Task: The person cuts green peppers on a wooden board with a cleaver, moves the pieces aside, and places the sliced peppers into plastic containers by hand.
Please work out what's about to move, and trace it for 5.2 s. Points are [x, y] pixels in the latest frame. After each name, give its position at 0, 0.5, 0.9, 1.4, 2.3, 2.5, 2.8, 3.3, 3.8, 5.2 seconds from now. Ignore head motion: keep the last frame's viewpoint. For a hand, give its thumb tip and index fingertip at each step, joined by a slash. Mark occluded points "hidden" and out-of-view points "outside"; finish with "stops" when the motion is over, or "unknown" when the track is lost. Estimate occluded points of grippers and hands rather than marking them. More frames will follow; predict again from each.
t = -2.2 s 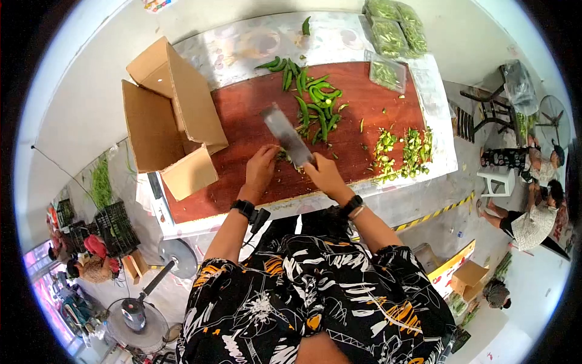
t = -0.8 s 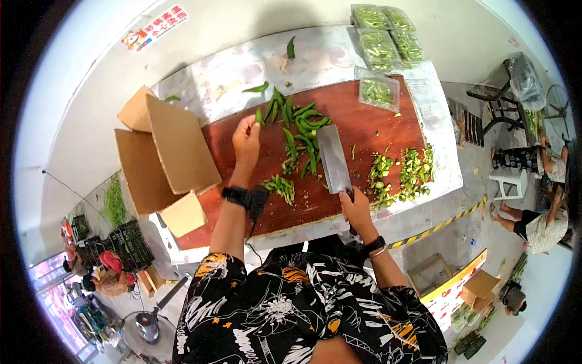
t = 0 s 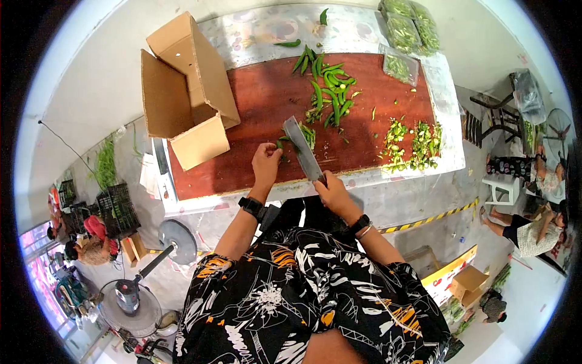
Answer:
steel cleaver with dark handle: [305, 153] [296, 156] [295, 156] [291, 155] [281, 137] [288, 130] [311, 125] [319, 135] [313, 143] [306, 149]
green pepper: [280, 149] [282, 151] [283, 151] [280, 151] [281, 152] [278, 151] [287, 149] [292, 154] stops
left hand: [280, 146]/[276, 144] [280, 146]/[277, 144] [280, 147]/[277, 146] [279, 147]/[277, 146] [281, 147]/[279, 146] [277, 149]/[274, 147] [281, 147]/[280, 141] [284, 153]/[294, 142] [283, 163]/[285, 155] [287, 158]/[287, 150]
right hand: [315, 180]/[320, 181] [306, 185]/[312, 181] [306, 185]/[313, 180] [304, 182]/[312, 179] [292, 161]/[300, 159] [296, 154]/[303, 152] [316, 153]/[320, 155] [324, 160]/[328, 165] [319, 168]/[324, 168] [317, 174]/[324, 174]

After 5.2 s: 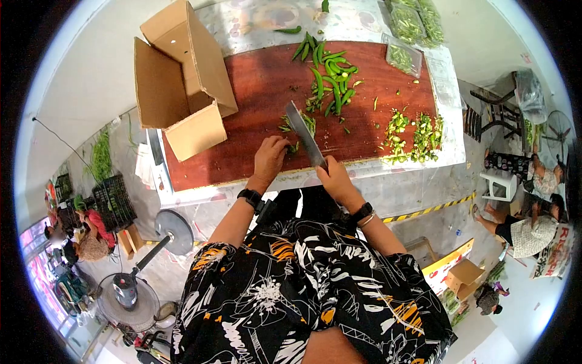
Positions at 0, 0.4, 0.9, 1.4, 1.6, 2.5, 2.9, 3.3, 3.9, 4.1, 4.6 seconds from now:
steel cleaver with dark handle: [306, 138] [296, 144] [284, 133] [291, 140] [282, 131] [276, 137] [290, 136] [279, 133] [279, 138] [276, 131] [275, 129]
green pepper: [292, 147] [289, 149] [288, 148] [289, 148] [287, 149] [279, 150] [286, 147] [283, 148] stops
left hand: [286, 148]/[286, 139] [284, 147]/[285, 141] [283, 147]/[284, 141] [282, 147]/[283, 142] [281, 147]/[282, 142] [273, 148]/[275, 144] [278, 148]/[280, 142] [275, 147]/[278, 142] stops
right hand: [318, 165]/[324, 164] [309, 170]/[317, 165] [299, 159]/[309, 156] [306, 165]/[315, 162] [297, 156]/[305, 153] [296, 160]/[304, 155] [306, 157]/[314, 153] [296, 155]/[304, 149] [298, 159]/[307, 154] [294, 153]/[303, 148] [290, 151]/[299, 147]

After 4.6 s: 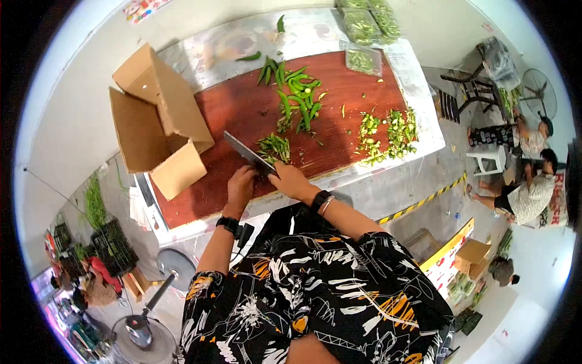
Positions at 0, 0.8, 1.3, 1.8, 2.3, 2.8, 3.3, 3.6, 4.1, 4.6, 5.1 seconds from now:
steel cleaver with dark handle: [251, 156] [338, 132] stops
clear plastic clamshell container: [363, 60] [363, 60] [363, 60] [362, 62] [363, 59] [355, 78] [356, 83] stops
left hand: [251, 174]/[255, 170] [254, 159]/[256, 154] [249, 157]/[250, 152] [253, 159]/[255, 153] [262, 152]/[265, 147] [303, 126]/[306, 115] [336, 85]/[333, 80] [337, 86]/[332, 84] [339, 83]/[335, 83] [341, 75]/[343, 79] [342, 79]/[341, 83]
right hand: [269, 173]/[276, 168] [339, 148]/[339, 157] [383, 74]/[386, 78] [376, 74]/[376, 78] [371, 72]/[370, 63] [365, 95]/[362, 87] [368, 95]/[372, 86] [370, 92]/[376, 88] [363, 96]/[376, 80] [362, 94]/[365, 77] [379, 72]/[381, 67]

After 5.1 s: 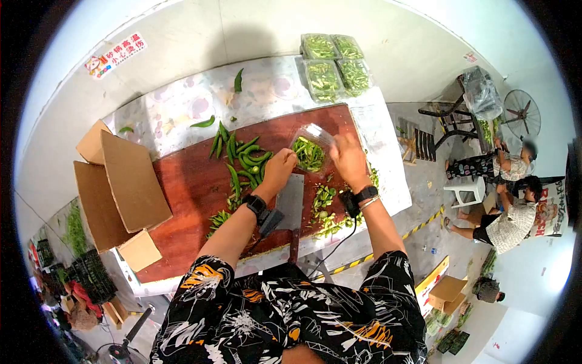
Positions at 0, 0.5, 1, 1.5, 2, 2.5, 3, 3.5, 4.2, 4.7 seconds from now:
steel cleaver with dark handle: [290, 208] [290, 208] [290, 206] [293, 220] [262, 237] [249, 238] [260, 243] [314, 198] [343, 161] [358, 188]
bunch of sliced green pepper strips: [219, 221] [219, 221] [219, 221] [219, 221] [231, 226] [234, 225] [252, 228] [310, 180] [311, 154] [311, 154]
left hand: [294, 153]/[294, 155] [291, 163]/[288, 149] [221, 245]/[209, 225] [221, 248]/[203, 223] [226, 242]/[217, 212] [232, 239]/[224, 213] [248, 243]/[243, 219] [300, 196]/[304, 173] [305, 128]/[291, 113] [310, 104]/[308, 110]
right hand: [333, 144]/[337, 138] [353, 149]/[362, 140] [289, 244]/[299, 237] [296, 256]/[299, 252] [274, 267]/[279, 262] [263, 266]/[270, 259] [273, 272]/[276, 268] [318, 233]/[320, 225] [350, 198]/[356, 195] [350, 223]/[356, 225]

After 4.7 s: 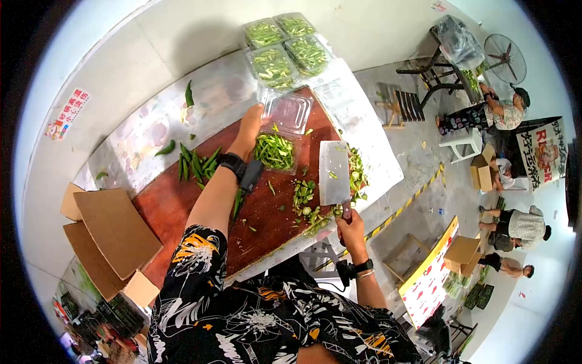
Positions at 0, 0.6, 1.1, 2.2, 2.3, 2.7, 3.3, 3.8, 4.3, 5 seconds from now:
steel cleaver with dark handle: [336, 178] [332, 178] [322, 179] [326, 173] [319, 177] [324, 176] [308, 156] stops
clear plastic clamshell container: [277, 147] [276, 154] [278, 153] [276, 153] [273, 154] [272, 153] [272, 153] [271, 154] [263, 146] [263, 146]
bunch of sliced green pepper strips: [274, 151] [274, 151] [279, 156] [276, 156] [272, 156] [271, 155] [271, 154] [271, 155] [262, 148] [262, 148]
left hand: [263, 100]/[265, 104] [264, 153]/[269, 143] [264, 153]/[275, 141] [262, 148]/[264, 132] [256, 149]/[258, 134] [259, 160]/[240, 141] [261, 165]/[252, 153] [259, 166]/[252, 153] [256, 170]/[252, 162] [231, 185]/[227, 174]
right hand: [337, 215]/[344, 216] [333, 212]/[338, 213] [326, 215]/[328, 213] [324, 208]/[327, 211] [322, 213]/[324, 213] [322, 208]/[325, 212] [316, 182]/[324, 183] [297, 162]/[296, 170] [296, 163]/[296, 168] [289, 155]/[289, 161]

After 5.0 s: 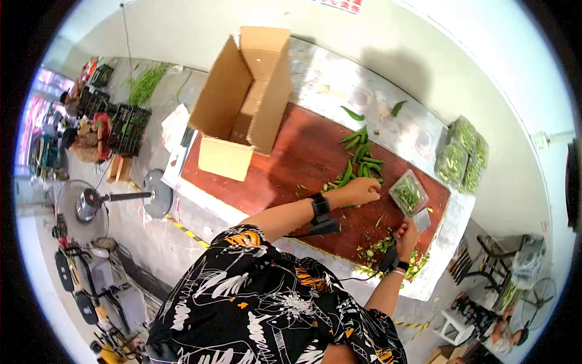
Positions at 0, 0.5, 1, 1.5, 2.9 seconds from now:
steel cleaver with dark handle: [420, 222] [420, 222] [420, 222] [420, 222] [322, 243]
left hand: [377, 193]/[377, 183] [278, 187]/[281, 179] [259, 194]/[264, 187] [271, 202]/[276, 195] [282, 219]/[288, 212]
right hand: [409, 217]/[406, 220] [304, 224]/[303, 216] [327, 208]/[334, 198] [365, 229]/[377, 223] [314, 276]/[320, 275]

